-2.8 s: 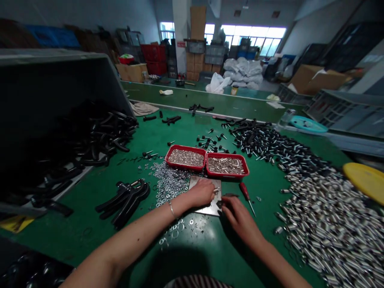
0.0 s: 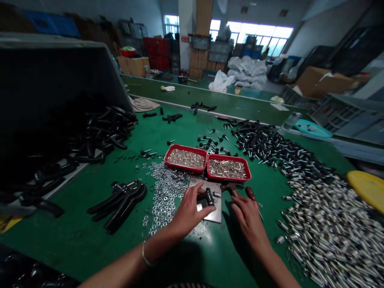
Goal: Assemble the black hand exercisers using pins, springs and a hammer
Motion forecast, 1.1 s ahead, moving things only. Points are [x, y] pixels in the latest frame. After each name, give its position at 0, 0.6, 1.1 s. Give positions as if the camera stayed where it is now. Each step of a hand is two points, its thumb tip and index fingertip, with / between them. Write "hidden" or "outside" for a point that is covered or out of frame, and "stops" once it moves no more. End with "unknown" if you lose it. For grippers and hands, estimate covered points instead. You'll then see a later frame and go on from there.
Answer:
black exerciser handle with spring: [208, 197] [215, 214] [215, 212]
wooden-handled claw hammer: [238, 202] [248, 213] [251, 220]
left hand: [213, 209]/[206, 184] [204, 211]/[209, 201] [198, 217]/[204, 206]
right hand: [231, 205]/[228, 199] [217, 200]/[214, 199] [260, 249]/[259, 244]

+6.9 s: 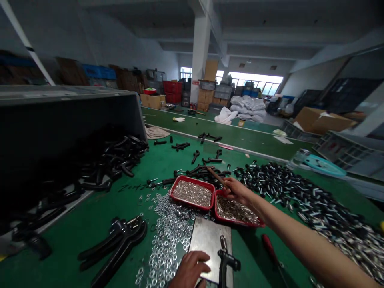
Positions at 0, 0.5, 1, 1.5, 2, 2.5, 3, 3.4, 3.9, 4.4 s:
black exerciser handle with spring: [224, 263] [224, 263] [224, 263] [224, 263] [225, 266] [225, 263] outside [225, 278] [216, 278] [220, 287]
black hooked exerciser handle: [169, 182] [169, 182] [169, 182] [169, 182] [167, 181] [164, 178] outside outside [192, 263] [205, 259]
wooden-handled claw hammer: [217, 177] [272, 232] [274, 267] outside stops
right hand: [223, 180]/[223, 179] [283, 267]/[277, 251] unknown

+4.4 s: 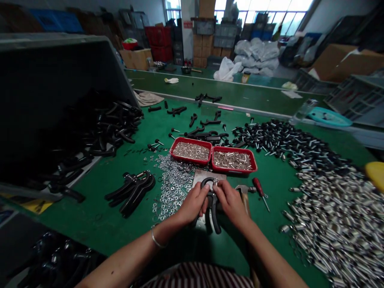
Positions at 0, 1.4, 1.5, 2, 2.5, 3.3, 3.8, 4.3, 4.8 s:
black exerciser handle with spring: [215, 210] [210, 198] [210, 198] [210, 198] [210, 198] [214, 198] [213, 198] [210, 198] [197, 188]
black hooked exerciser handle: [203, 194] [201, 188] [201, 188] [201, 188] [212, 183] [212, 182] [212, 184] [208, 185] [209, 193]
wooden-handled claw hammer: [247, 210] [247, 210] [247, 210] [247, 210] [247, 210] [246, 228] [241, 207] [231, 207] [240, 226]
left hand: [209, 186]/[209, 193] [222, 157]/[221, 159] [222, 158]/[221, 160] [221, 156]/[224, 155] [209, 183]/[208, 185] [213, 200]/[214, 191] [211, 200]/[214, 190] [210, 199]/[205, 177] [199, 185]/[200, 176]
right hand: [215, 188]/[214, 190] [227, 159]/[229, 159] [227, 158]/[228, 159] [235, 158]/[229, 153] [224, 181]/[223, 185] [243, 211]/[248, 206] [242, 203]/[236, 196] [233, 208]/[226, 201] [261, 200]/[258, 195]

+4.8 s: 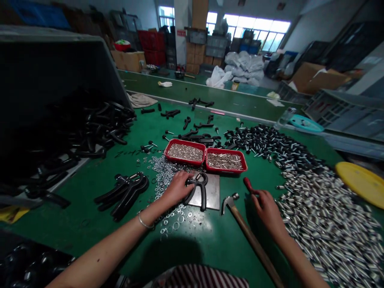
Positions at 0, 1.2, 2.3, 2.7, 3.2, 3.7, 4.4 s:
black hooked exerciser handle: [203, 192] [207, 198] [207, 199] [207, 196] [207, 198] [207, 197] [207, 200]
red-handled screwdriver: [249, 186] [216, 172] [216, 175] [221, 162] [217, 176] [219, 171] [206, 168]
left hand: [194, 184]/[195, 175] [200, 192]/[197, 183] stops
right hand: [252, 196]/[249, 192] [210, 173]/[212, 174] [207, 177]/[210, 176] [215, 161]/[214, 165] [209, 178]/[213, 176] [212, 170]/[214, 170] [201, 173]/[203, 172]

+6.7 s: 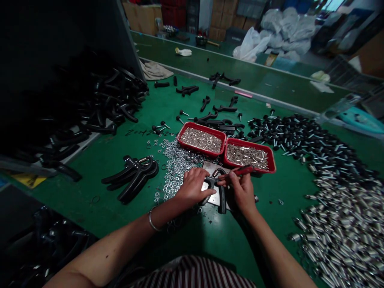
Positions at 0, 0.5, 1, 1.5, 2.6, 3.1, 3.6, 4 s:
red-handled screwdriver: [241, 171] [251, 162] [243, 173] [235, 173] [244, 173] [227, 166] [244, 174] [258, 181]
left hand: [214, 191]/[210, 176] [214, 190]/[213, 176] [209, 192]/[208, 191] [208, 192]/[208, 191] [208, 191]/[208, 189] [209, 192]/[208, 192] [211, 195]/[209, 198] [214, 200]/[210, 198]
right hand: [230, 174]/[232, 173] [243, 164]/[240, 165] [234, 173]/[234, 174] [223, 176]/[226, 174] [234, 174]/[235, 174] [220, 170]/[222, 170] [236, 177]/[235, 181] [254, 187]/[254, 186]

